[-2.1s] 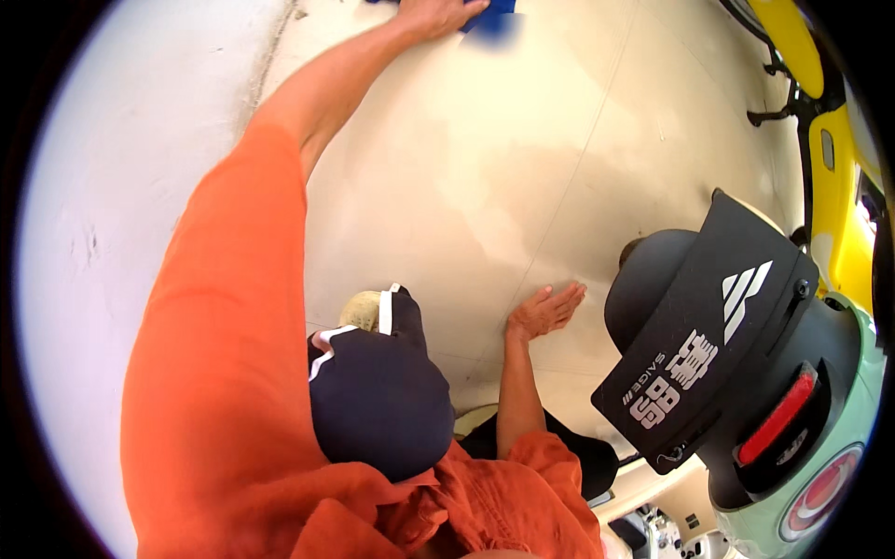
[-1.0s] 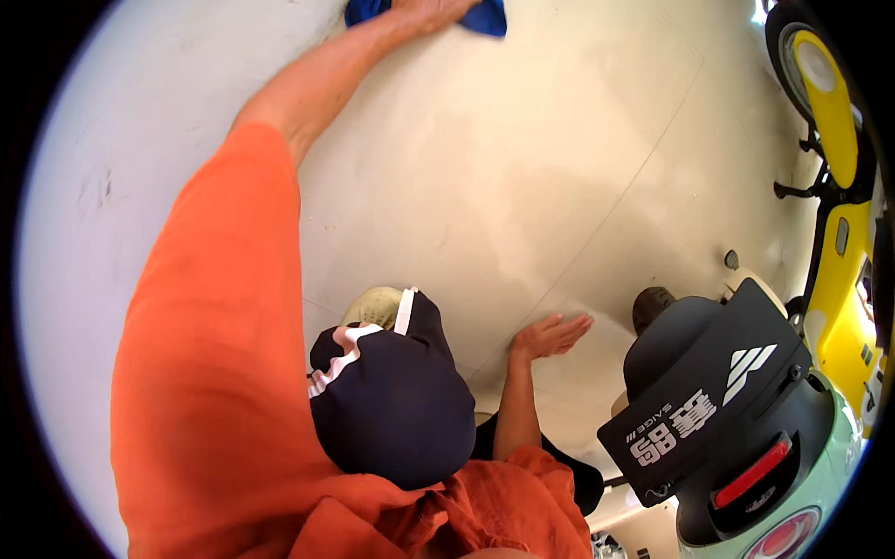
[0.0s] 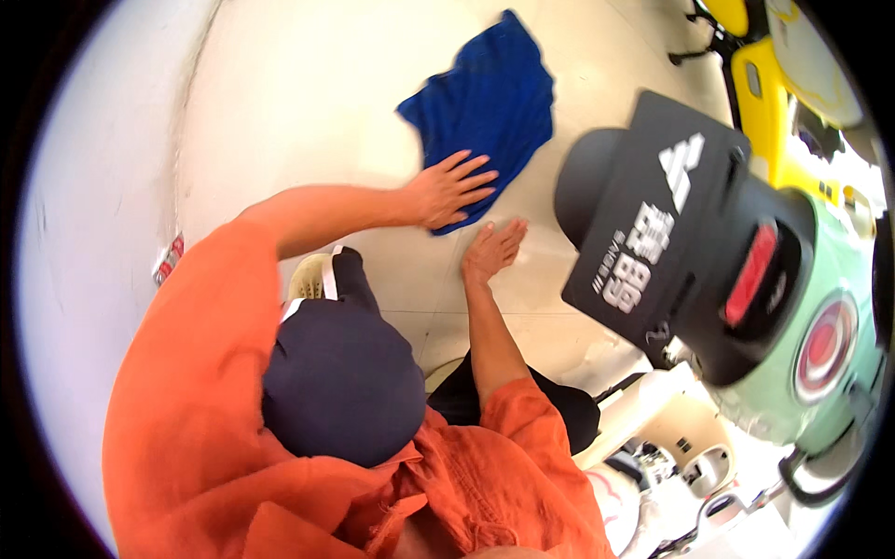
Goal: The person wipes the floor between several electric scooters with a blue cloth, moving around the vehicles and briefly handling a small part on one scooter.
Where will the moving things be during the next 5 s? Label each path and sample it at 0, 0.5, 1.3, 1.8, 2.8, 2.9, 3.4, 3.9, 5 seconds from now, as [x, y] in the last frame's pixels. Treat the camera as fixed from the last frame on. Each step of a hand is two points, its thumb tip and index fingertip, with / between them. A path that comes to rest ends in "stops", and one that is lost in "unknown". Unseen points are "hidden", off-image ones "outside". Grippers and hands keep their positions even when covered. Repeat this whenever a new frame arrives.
blue cloth: [482, 119] [438, 158] [521, 322] [510, 300] [601, 227] [595, 231] [496, 274] [570, 327] [582, 337]
left hand: [468, 218]/[493, 189] [408, 197]/[442, 190] [560, 333]/[554, 308] [595, 359]/[606, 350] [607, 300]/[648, 301] [609, 300]/[649, 302] [623, 292]/[657, 303] [624, 295]/[654, 301] [621, 283]/[650, 293]
right hand: [490, 225]/[521, 220] [472, 224]/[508, 207] [532, 329]/[526, 295] [503, 305]/[506, 290] [611, 207]/[620, 201] [594, 216]/[607, 209] [477, 282]/[483, 264] [574, 311]/[586, 313] [585, 324]/[595, 327]

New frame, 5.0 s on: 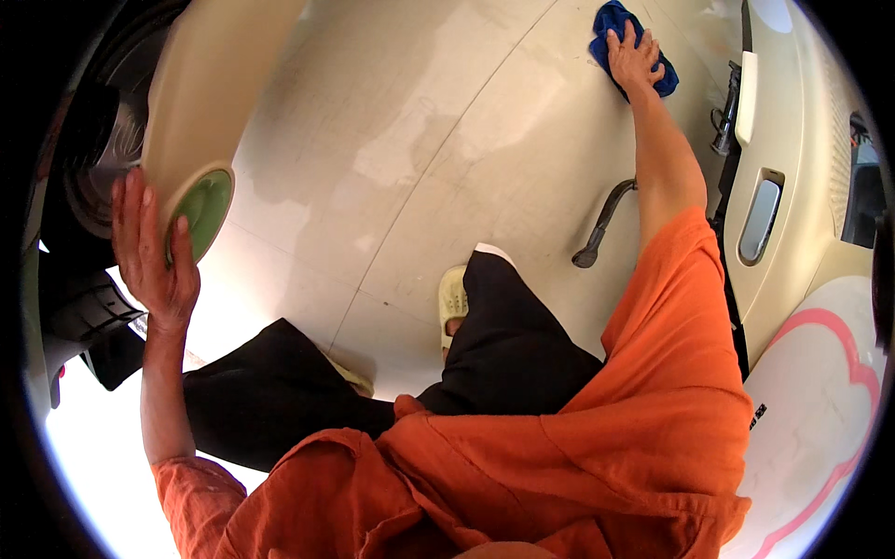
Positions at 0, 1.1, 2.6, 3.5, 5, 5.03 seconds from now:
blue cloth: [632, 52] [531, 75] outside outside outside outside
left hand: [175, 215]/[153, 182] [209, 212]/[177, 162] [503, 91]/[456, 14] unknown
right hand: [607, 36]/[626, 22] [493, 76]/[500, 49] outside outside outside outside

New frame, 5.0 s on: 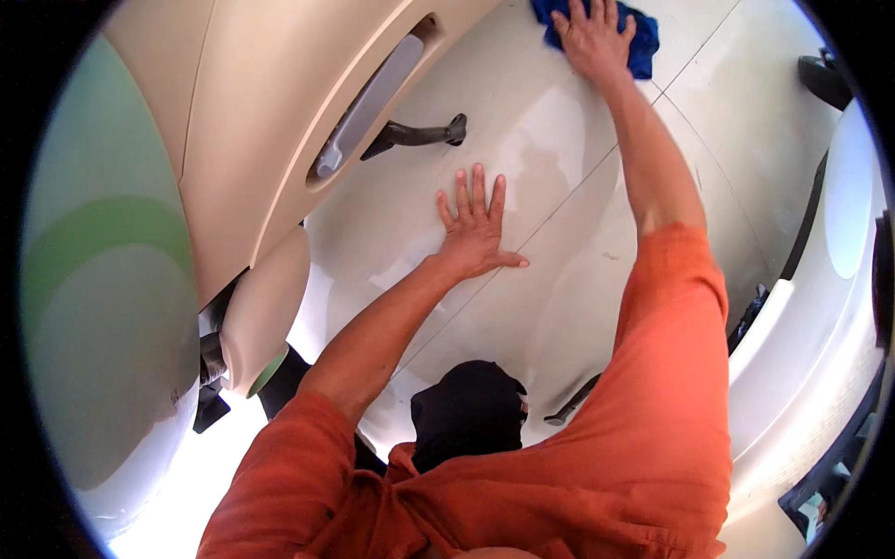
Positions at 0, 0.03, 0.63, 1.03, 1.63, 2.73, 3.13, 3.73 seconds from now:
blue cloth: [597, 31] [605, 28] [707, 79] [653, 234] [671, 178] [564, 94] [587, 52] [552, 26]
right hand: [568, 12]/outside [573, 6]/outside [680, 59]/[701, 45] [635, 205]/[667, 195] [650, 155]/[680, 145] [524, 87]/[540, 59] [545, 42]/[564, 16] [484, 15]/outside

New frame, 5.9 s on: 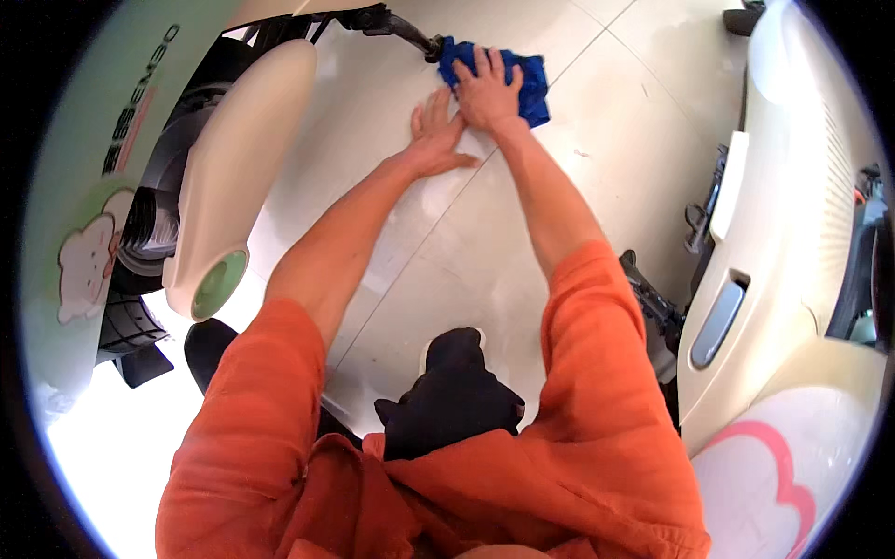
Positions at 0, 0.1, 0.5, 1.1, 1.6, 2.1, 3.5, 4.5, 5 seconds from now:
blue cloth: [494, 81] [486, 85] [471, 208] [575, 61] [411, 142] [565, 181] [561, 176] [659, 175] [555, 209]
left hand: [482, 174]/[463, 106] [459, 169]/[452, 119] [369, 253]/[368, 222] unknown
right hand: [458, 88]/[453, 63] [444, 97]/[443, 70] [432, 220]/[439, 187] [535, 41]/[561, 26] [368, 149]/[387, 119] [526, 176]/[554, 150] [517, 168]/[551, 146] [635, 159]/[663, 151] [518, 203]/[546, 181]

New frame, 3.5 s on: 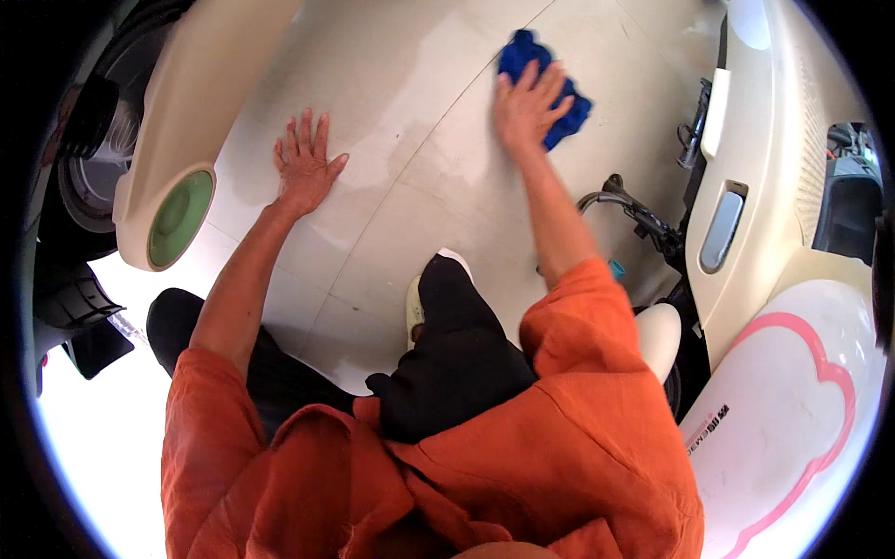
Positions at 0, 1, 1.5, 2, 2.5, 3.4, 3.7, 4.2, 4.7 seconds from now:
blue cloth: [543, 88] [632, 98] [536, 118] [554, 100] [549, 119] [542, 113] [583, 71] [578, 41] [656, 134]
right hand: [500, 79]/[533, 62] [610, 82]/[635, 78] [499, 111]/[527, 92] [592, 110]/[582, 89] [563, 137]/[570, 113] [522, 122]/[543, 102] [562, 67]/[586, 60] [552, 35]/[568, 24] [646, 109]/[668, 128]

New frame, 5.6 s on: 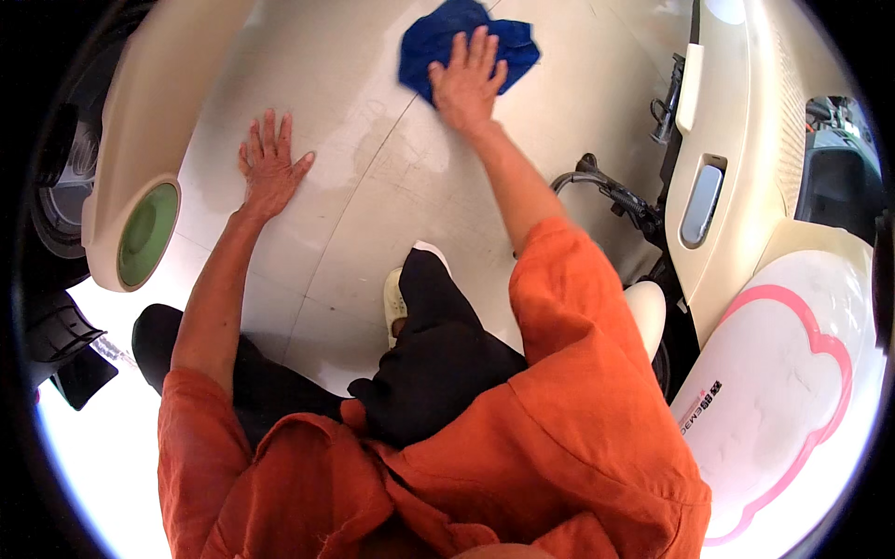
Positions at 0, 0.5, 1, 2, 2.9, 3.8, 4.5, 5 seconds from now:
blue cloth: [464, 53] [546, 101] [332, 184] [438, 151] [475, 87] [498, 70] [487, 67] [487, 66]
right hand: [430, 68]/[460, 37] [516, 94]/[555, 89] [334, 229]/[321, 195] [452, 187]/[474, 153] [493, 79]/[515, 71] [506, 49]/[543, 52] [485, 65]/[524, 63] [485, 72]/[517, 69]

